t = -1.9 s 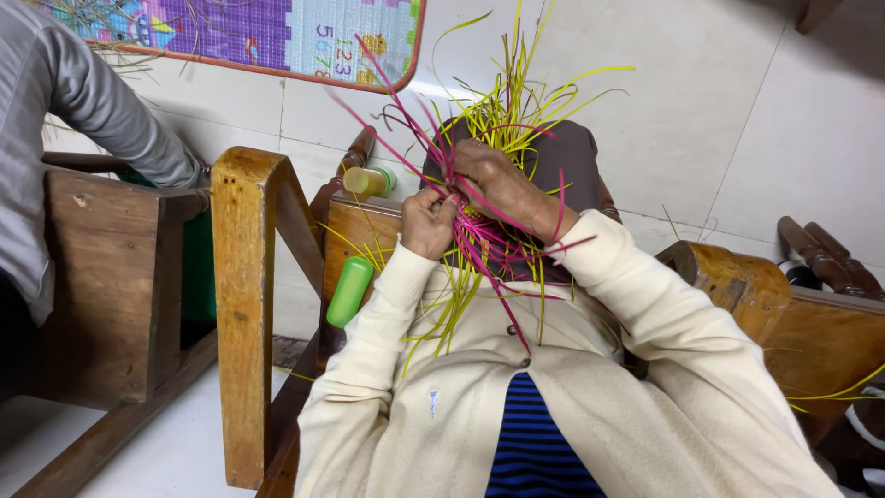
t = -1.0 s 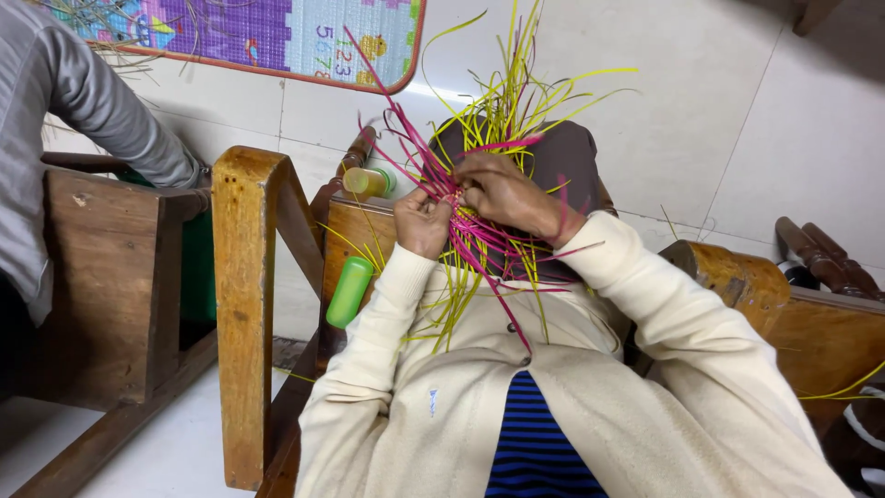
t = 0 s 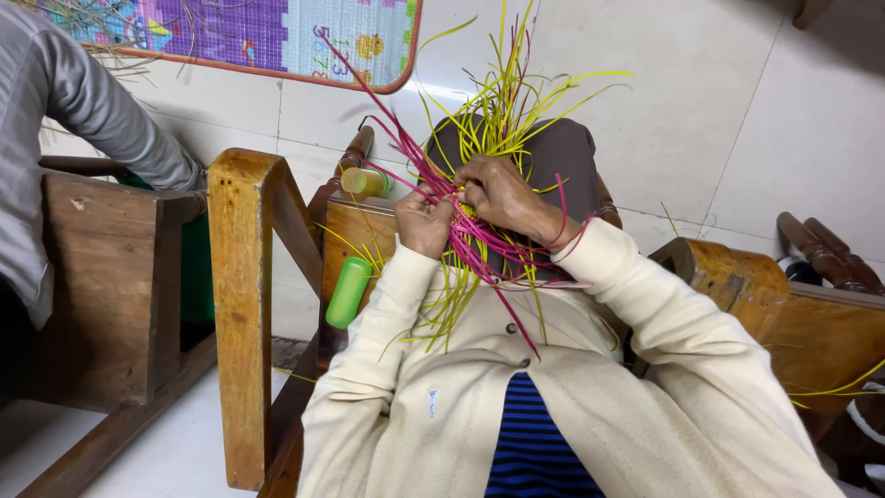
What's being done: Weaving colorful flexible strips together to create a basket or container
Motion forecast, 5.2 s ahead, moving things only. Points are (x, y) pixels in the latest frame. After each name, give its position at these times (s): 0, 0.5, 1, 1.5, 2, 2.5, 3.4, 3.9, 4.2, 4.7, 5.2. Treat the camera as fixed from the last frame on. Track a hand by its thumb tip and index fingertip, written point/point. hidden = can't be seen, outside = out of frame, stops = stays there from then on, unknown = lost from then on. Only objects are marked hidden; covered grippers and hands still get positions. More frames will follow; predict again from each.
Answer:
left hand: (451, 198)/(452, 191) (453, 198)/(460, 194) (453, 199)/(461, 194) (461, 201)/(471, 196) (454, 197)/(459, 201) (463, 194)/(465, 193) (469, 187)/(474, 178) (464, 183)/(459, 166) (464, 178)/(455, 162) (450, 177)/(432, 173) (446, 190)/(447, 186)
right hand: (458, 191)/(458, 185) (462, 193)/(469, 198) (476, 206)/(479, 216) (481, 208)/(473, 213) (449, 173)/(442, 177) (480, 238)/(479, 239) (472, 184)/(468, 177) (464, 175)/(468, 177) (472, 176)/(474, 174) (389, 263)/(383, 266) (470, 192)/(468, 182)

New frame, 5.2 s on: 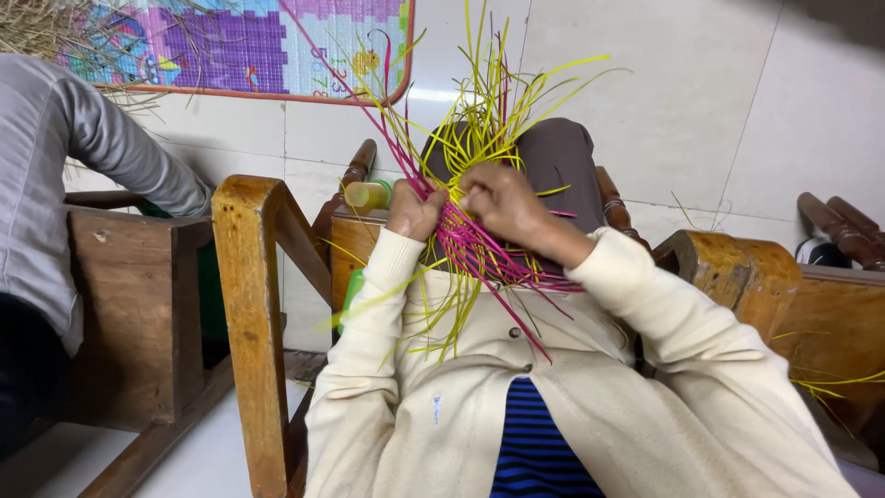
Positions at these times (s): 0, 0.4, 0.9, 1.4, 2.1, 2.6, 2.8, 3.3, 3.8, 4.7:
right hand: (462, 199)/(461, 190) (462, 205)/(447, 190) (434, 142)/(429, 142) (458, 203)/(458, 205) (462, 200)/(465, 193) (455, 202)/(442, 204) (454, 175)/(442, 179) (447, 186)/(441, 183) (449, 185)/(447, 185) (453, 190)/(452, 196)

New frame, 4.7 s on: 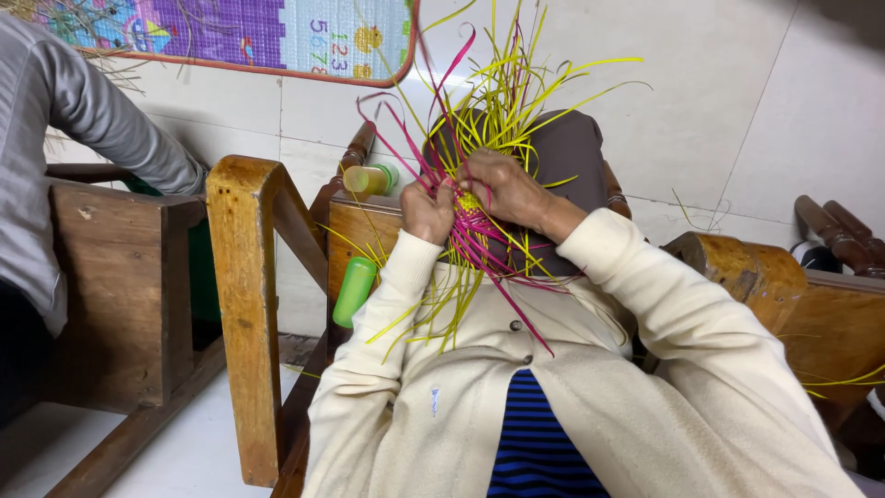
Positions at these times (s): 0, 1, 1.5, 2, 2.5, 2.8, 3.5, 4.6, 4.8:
left hand: (445, 181)/(452, 181) (445, 183)/(450, 183) (459, 177)/(450, 195) (438, 194)/(440, 192) (430, 206)/(433, 201) (431, 208)/(436, 209) (431, 202)/(439, 205) (432, 202)/(440, 198) (432, 199)/(441, 191)
right hand: (461, 180)/(459, 186) (466, 185)/(456, 188) (467, 172)/(467, 172) (449, 202)/(432, 179) (454, 184)/(433, 171) (457, 192)/(431, 173) (426, 201)/(427, 195) (442, 188)/(446, 185) (437, 194)/(444, 196)

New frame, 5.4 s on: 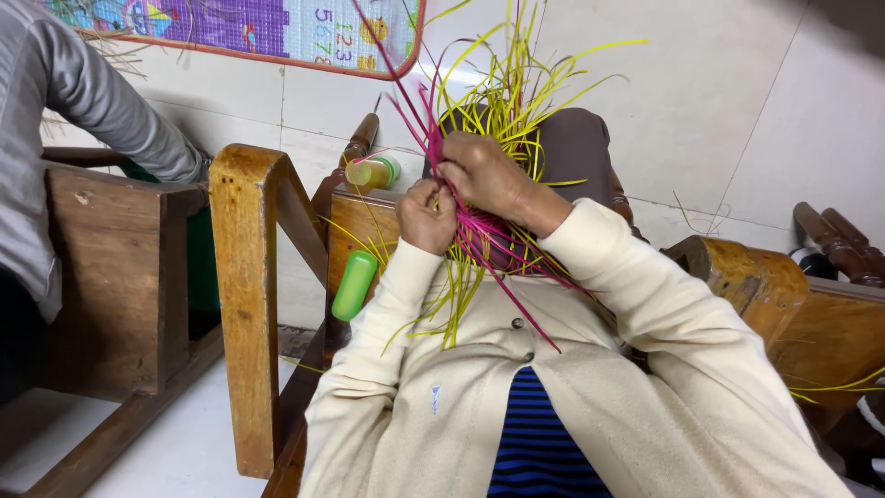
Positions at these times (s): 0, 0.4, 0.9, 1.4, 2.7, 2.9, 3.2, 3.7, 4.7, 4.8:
left hand: (444, 190)/(447, 194) (439, 194)/(444, 188) (450, 192)/(459, 192) (449, 194)/(452, 186) (465, 171)/(463, 181) (458, 175)/(461, 178) (441, 212)/(445, 205) (387, 254)/(386, 256) (388, 253)/(388, 250) (392, 237)/(396, 229)
right hand: (439, 167)/(442, 169) (451, 192)/(452, 195) (457, 186)/(456, 185) (458, 182)/(454, 177) (473, 237)/(490, 222) (473, 238)/(488, 223) (462, 229)/(472, 208) (461, 232)/(473, 210) (461, 233)/(447, 198) (460, 232)/(447, 196)

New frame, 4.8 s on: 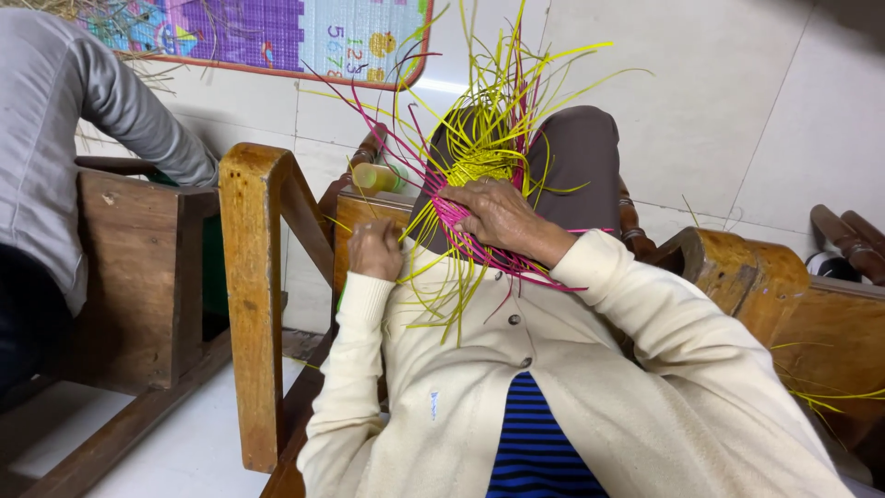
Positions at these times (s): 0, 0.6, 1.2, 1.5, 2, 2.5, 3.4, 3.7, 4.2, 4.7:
left hand: (391, 233)/(396, 226) (455, 176)/(450, 164) (448, 180)/(420, 148) (466, 184)/(456, 159) (439, 182)/(410, 178) (401, 206)/(356, 175) (426, 165)/(429, 171) (446, 176)/(445, 188) (458, 179)/(458, 181) (462, 185)/(462, 168)
right hand: (453, 225)/(440, 190) (459, 232)/(442, 197) (450, 233)/(438, 213) (451, 226)/(440, 209) (460, 218)/(443, 204) (457, 220)/(441, 207) (463, 225)/(487, 171) (506, 216)/(505, 199) (466, 188)/(464, 184) (474, 170)/(458, 169)

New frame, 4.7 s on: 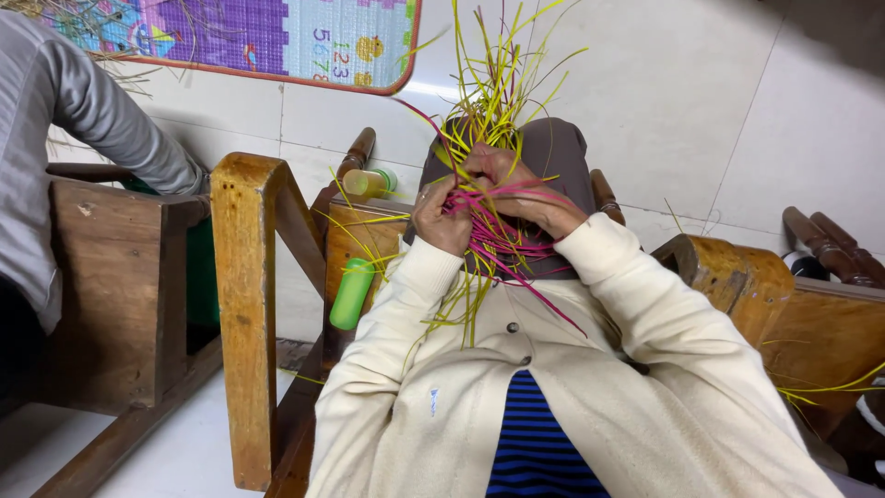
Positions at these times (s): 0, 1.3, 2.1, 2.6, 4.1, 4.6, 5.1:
left hand: (462, 196)/(463, 178) (449, 186)/(457, 184) (454, 185)/(450, 182) (455, 179)/(457, 182) (453, 182)/(455, 180) (431, 206)/(434, 208) (437, 215)/(439, 218)
right hand: (474, 180)/(458, 180) (470, 188)/(458, 176) (463, 180)/(460, 165) (468, 199)/(479, 199) (465, 182)/(466, 173) (454, 173)/(446, 159) (466, 167)/(458, 164)

